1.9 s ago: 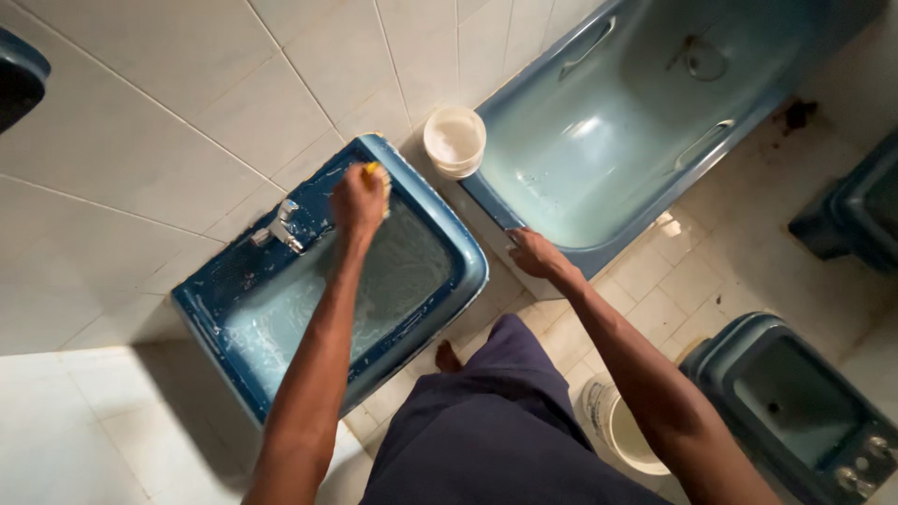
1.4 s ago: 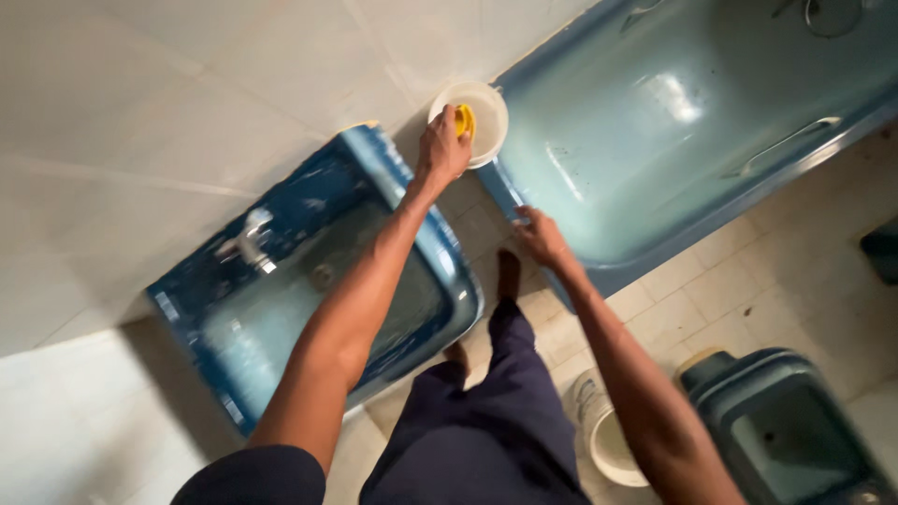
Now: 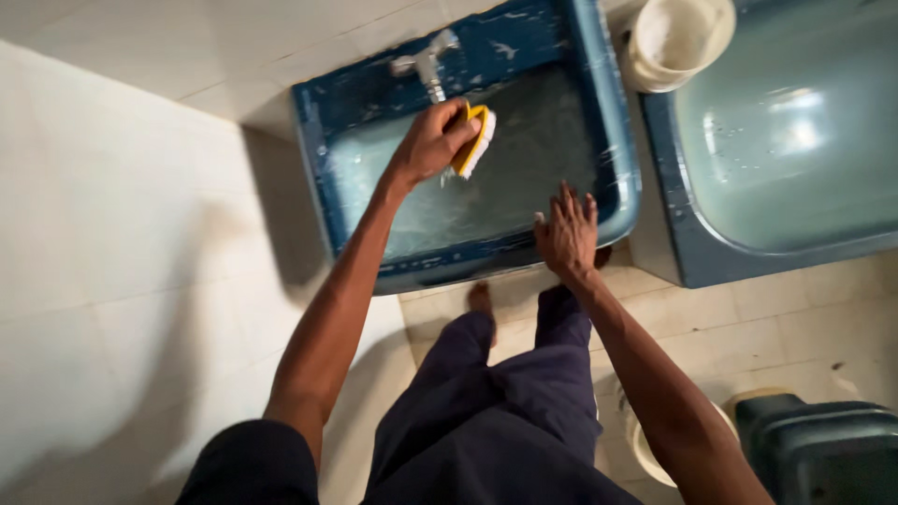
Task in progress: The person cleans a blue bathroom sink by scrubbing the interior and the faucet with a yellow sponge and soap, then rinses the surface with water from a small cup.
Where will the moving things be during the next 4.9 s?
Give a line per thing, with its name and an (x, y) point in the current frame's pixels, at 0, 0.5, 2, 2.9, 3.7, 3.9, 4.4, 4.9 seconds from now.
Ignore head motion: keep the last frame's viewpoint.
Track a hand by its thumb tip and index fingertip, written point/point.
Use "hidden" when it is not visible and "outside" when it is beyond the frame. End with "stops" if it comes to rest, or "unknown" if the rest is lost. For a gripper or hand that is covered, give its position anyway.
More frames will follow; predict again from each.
yellow scrub brush with white bristles: (474, 140) (415, 202) hidden hidden (462, 151) (448, 132) (430, 134) (413, 137)
left hand: (477, 118)/(469, 128) (421, 198)/(410, 204) (433, 142)/(426, 141) (462, 130)/(452, 133) (475, 150)/(467, 150) (458, 128)/(451, 138) (449, 132)/(442, 139) (421, 136)/(413, 138)
right hand: (538, 214)/(554, 195) (524, 214)/(536, 218) (534, 221)/(534, 228) (535, 224)/(535, 231) (535, 224)/(536, 232) (531, 220)/(531, 228) (531, 224)/(532, 234) (543, 217)/(543, 224)

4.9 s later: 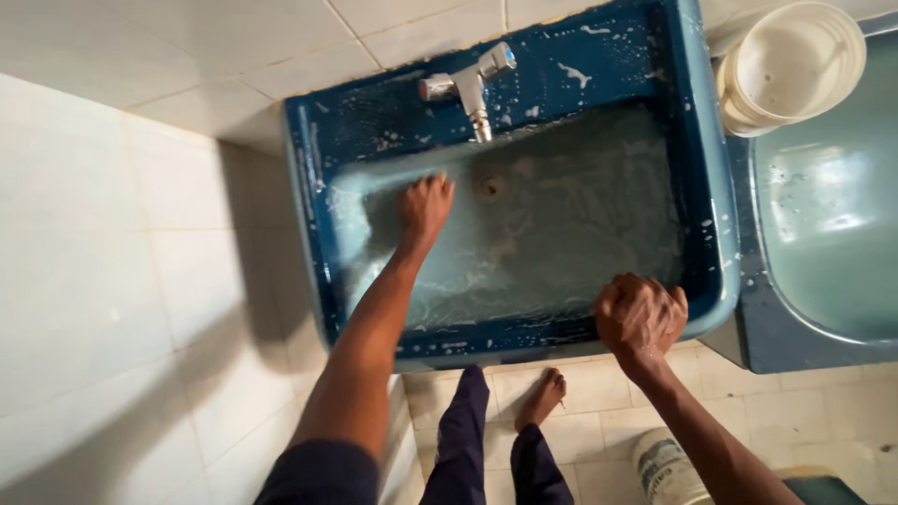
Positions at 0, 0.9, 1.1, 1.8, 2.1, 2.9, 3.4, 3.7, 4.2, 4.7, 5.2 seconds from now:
yellow scrub brush with white bristles: (441, 182) (462, 173) (389, 184) (430, 190) (446, 250) (495, 241) (519, 251) (486, 193) hidden hidden hidden
left hand: (450, 182)/(440, 184) (469, 168)/(465, 171) (397, 181)/(382, 191) (440, 192)/(427, 202) (451, 245)/(441, 243) (496, 236)/(480, 249) (522, 247)/(509, 254) (495, 191)/(485, 195) (520, 185)/(520, 183) (514, 177)/(507, 174) (526, 169)/(524, 171)

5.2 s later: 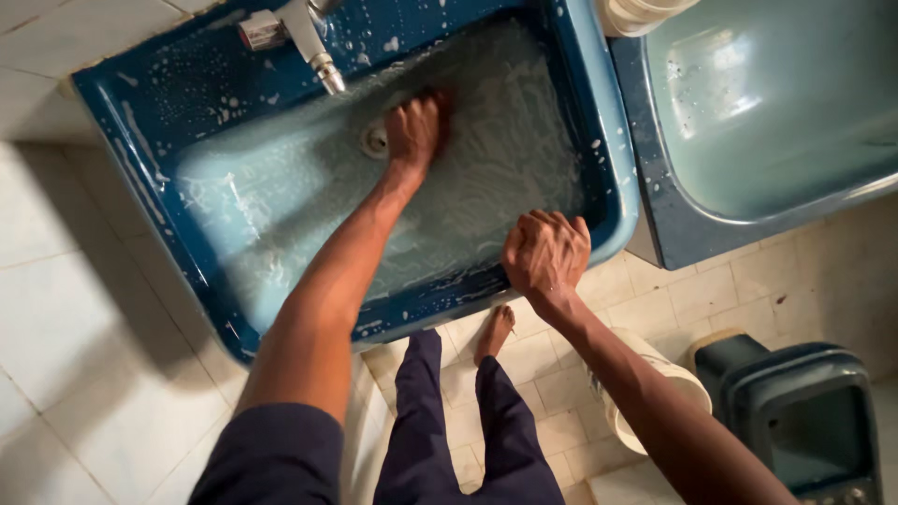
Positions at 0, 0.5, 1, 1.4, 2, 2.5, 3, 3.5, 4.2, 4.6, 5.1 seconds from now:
yellow scrub brush with white bristles: hidden hidden hidden hidden hidden hidden hidden (419, 213) (361, 216) (413, 163) outside
left hand: (433, 109)/(432, 111) (444, 98)/(440, 95) (451, 98)/(450, 95) (438, 113)/(439, 100) (467, 92)/(463, 91) (510, 64)/(505, 67) (468, 91)/(465, 87) (432, 210)/(422, 216) (366, 218)/(367, 218) (418, 157)/(415, 171) outside
right hand: (520, 231)/(526, 244) (523, 232)/(529, 241) (526, 230)/(528, 237) (528, 227)/(532, 236) (529, 230)/(535, 239) (535, 226)/(539, 232) (536, 224)/(538, 229) (538, 222)/(538, 233) (533, 218)/(536, 224) (522, 213)/(526, 224) (520, 207)/(523, 217)

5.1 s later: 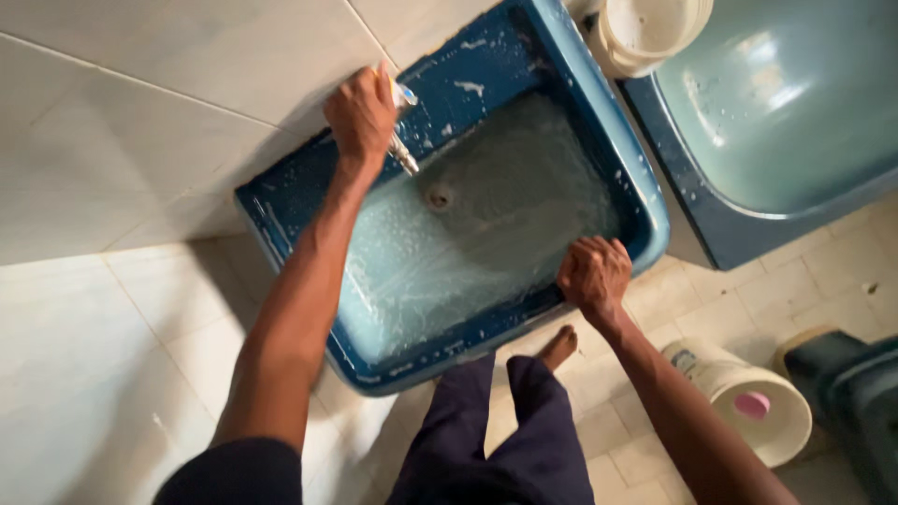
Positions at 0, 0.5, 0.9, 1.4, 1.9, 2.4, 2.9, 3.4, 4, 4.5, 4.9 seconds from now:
yellow scrub brush with white bristles: (384, 81) (398, 122) (390, 107) (403, 102) (405, 111) (392, 103) (397, 82) (402, 64) (417, 47) (438, 53) (433, 50)
left hand: (388, 59)/(381, 90) (395, 98)/(384, 128) (390, 90)/(383, 115) (390, 86)/(389, 111) (392, 103)/(403, 123) (382, 96)/(391, 119) (404, 84)/(389, 89) (403, 60)/(384, 62) (418, 55)/(408, 50) (432, 69)/(427, 60) (434, 57)/(424, 56)
right hand: (572, 257)/(576, 265) (568, 254)/(572, 259) (567, 249)/(568, 258) (572, 250)/(574, 258) (573, 250)/(575, 260) (441, 125)/(429, 68) (427, 93)/(416, 72) (429, 98)/(417, 78) (427, 101)/(417, 84) (426, 96)/(423, 84) (429, 99)/(425, 89)

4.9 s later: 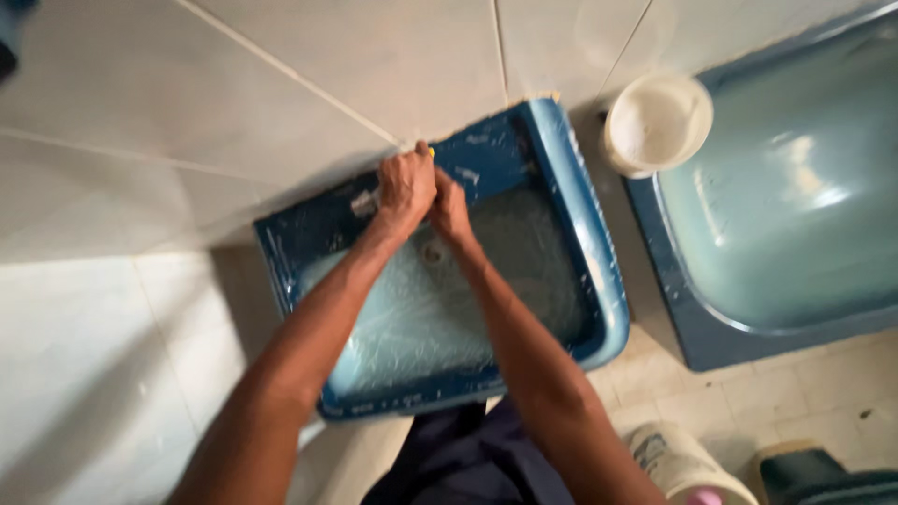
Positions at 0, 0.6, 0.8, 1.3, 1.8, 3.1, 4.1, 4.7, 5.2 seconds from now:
yellow scrub brush with white bristles: (428, 151) (417, 167) (418, 153) (419, 169) (417, 157) (386, 176) (378, 177) (379, 179) (385, 183)
left hand: (428, 157)/(421, 154) (421, 169)/(407, 169) (421, 150)/(407, 154) (420, 169)/(405, 174) (422, 152)/(408, 161) (387, 166)/(382, 178) (381, 173)/(372, 186) (378, 172)/(369, 184) (387, 176)/(376, 187)
right hand: (422, 186)/(421, 177) (422, 188)/(417, 171) (421, 194)/(414, 174) (410, 188)/(412, 169) (414, 187)/(406, 172) (413, 186)/(416, 169) (408, 191)/(420, 165) (414, 193)/(419, 165) (405, 196)/(421, 161)

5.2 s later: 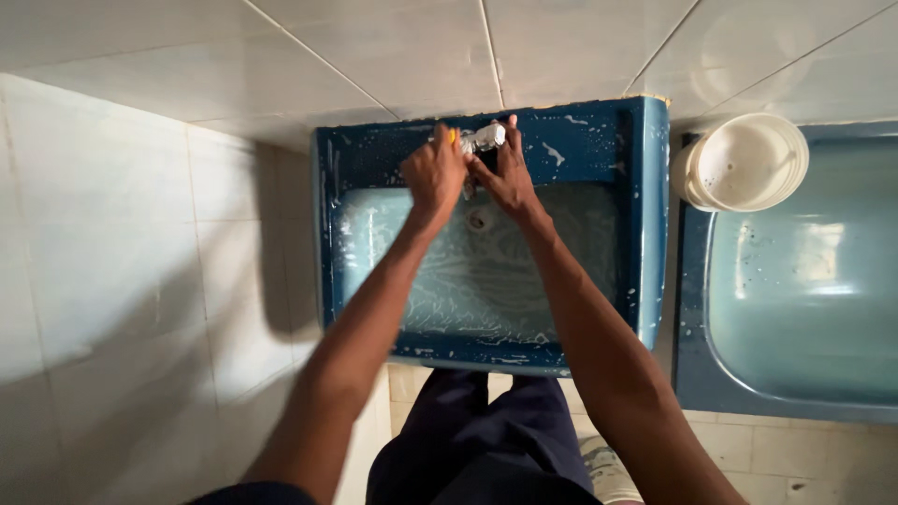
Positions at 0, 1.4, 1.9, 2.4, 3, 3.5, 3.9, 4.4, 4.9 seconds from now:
yellow scrub brush with white bristles: (453, 139) (427, 150) (419, 152) (456, 184) (459, 187) (469, 140) (472, 129) (462, 130) (461, 141)
left hand: (458, 132)/(443, 139) (403, 127)/(416, 144) (386, 149)/(411, 157) (435, 166)/(448, 182) (436, 165)/(450, 180) (470, 127)/(462, 145) (472, 126)/(461, 138) (466, 127)/(458, 139) (460, 130)/(454, 141)
right hand: (469, 158)/(493, 126) (463, 172)/(475, 131) (468, 163)/(494, 125) (477, 159)/(495, 128) (477, 168)/(463, 158) (487, 164)/(486, 132) (476, 174)/(476, 137) (483, 162)/(489, 122) (487, 165)/(489, 129)

